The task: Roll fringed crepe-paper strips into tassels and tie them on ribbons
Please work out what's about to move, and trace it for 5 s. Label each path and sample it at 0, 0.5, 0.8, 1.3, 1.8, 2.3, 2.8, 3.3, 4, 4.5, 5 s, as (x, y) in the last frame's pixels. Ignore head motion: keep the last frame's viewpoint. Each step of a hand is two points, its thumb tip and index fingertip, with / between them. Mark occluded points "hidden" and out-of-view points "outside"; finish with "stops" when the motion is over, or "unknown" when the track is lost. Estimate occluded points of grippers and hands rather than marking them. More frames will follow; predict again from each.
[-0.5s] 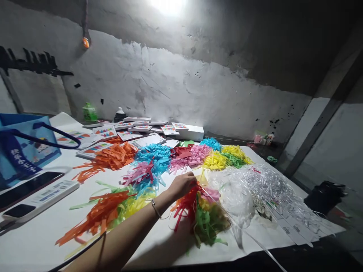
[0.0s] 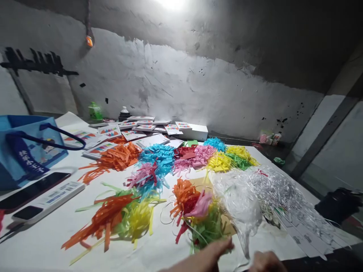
red paper tassel: (188, 211) (188, 211) (188, 211) (188, 211) (194, 200) (214, 181) stops
orange paper tassel: (183, 194) (183, 194) (183, 194) (183, 194) (183, 194) (183, 194) (163, 202) (165, 207) (161, 209) stops
white ribbon: (215, 247) (154, 237) (182, 220) (196, 205) (177, 215) (191, 213) (184, 212) (192, 211) (189, 210) stops
pink paper tassel: (201, 204) (195, 196) (203, 196) (242, 190) (238, 192) stops
green paper tassel: (206, 229) (213, 233) (218, 227) (245, 216) (232, 201) stops
yellow paper tassel: (210, 213) (206, 209) (214, 206) (243, 205) (245, 201) stops
left hand: outside/(234, 244) (144, 207)/(147, 215) (182, 216)/(182, 212) (170, 210)/(170, 215) (174, 208)/(171, 214) (157, 195)/(164, 202) (144, 199)/(154, 206) (150, 209)/(156, 218) (172, 237)/(173, 242) (173, 237)/(176, 240) (175, 232)/(173, 240)

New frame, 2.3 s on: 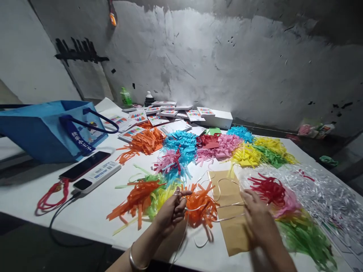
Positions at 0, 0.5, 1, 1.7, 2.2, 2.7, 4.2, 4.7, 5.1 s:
orange paper tassel: (200, 206) (196, 207) (197, 209) (194, 217) (193, 216) (191, 216) (192, 224) (184, 243) (185, 242)
white ribbon: (218, 212) (211, 210) (219, 210) (216, 208) (216, 207) (215, 207) (214, 208) (218, 225) (226, 208)
left hand: (182, 186)/(189, 194) (170, 189)/(180, 198) (177, 201)/(182, 211) (198, 233)/(199, 237) (200, 233)/(202, 236) (202, 230)/(199, 236) (198, 236)/(200, 236) (201, 219)/(195, 222) (199, 218)/(196, 221)
right hand: (250, 205)/(240, 194) (205, 214)/(200, 216) (206, 227)/(200, 229) (204, 229)/(205, 234) (203, 229)/(201, 233) (203, 230)/(204, 241) (202, 235)/(203, 246) (240, 233)/(239, 240) (284, 208)/(286, 211)

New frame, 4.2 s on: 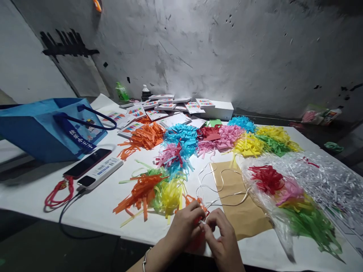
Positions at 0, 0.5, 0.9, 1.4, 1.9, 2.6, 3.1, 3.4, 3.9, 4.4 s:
orange paper tassel: (196, 214) (189, 231) (190, 230) (189, 226) (202, 237) (202, 238) (205, 241) (205, 240) (199, 236) (202, 240)
white ribbon: (217, 198) (222, 213) (229, 198) (232, 206) (214, 199) (213, 196) (212, 193) (211, 193) (215, 203) (217, 196)
left hand: (202, 224)/(205, 224) (204, 209)/(199, 211) (203, 208)/(200, 210) (197, 199)/(194, 200) (206, 209)/(204, 213) (206, 209)/(204, 213) (209, 212)/(205, 215) (208, 213)/(206, 216) (203, 213)/(204, 217) (212, 227)/(220, 230)
right hand: (206, 224)/(207, 233) (244, 221)/(243, 226) (289, 195)/(291, 198) (298, 191)/(298, 194) (233, 187)/(232, 186) (234, 195)/(233, 195) (227, 199)/(226, 200) (221, 200)/(220, 201) (228, 207)/(230, 198) (216, 212)/(215, 222)

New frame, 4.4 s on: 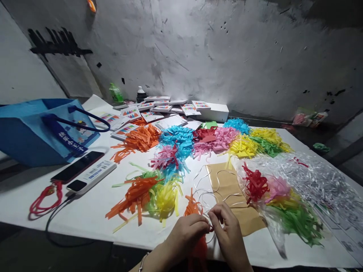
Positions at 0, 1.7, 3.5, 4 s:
orange paper tassel: (197, 242) (169, 217) (180, 269) (194, 227)
blue paper tassel: hidden (174, 162) (197, 258) (198, 259)
left hand: (207, 229)/(215, 232) (170, 187)/(169, 194) (200, 231)/(198, 228) (201, 234)/(198, 231)
right hand: (211, 214)/(210, 224) (237, 185)/(235, 184) unknown

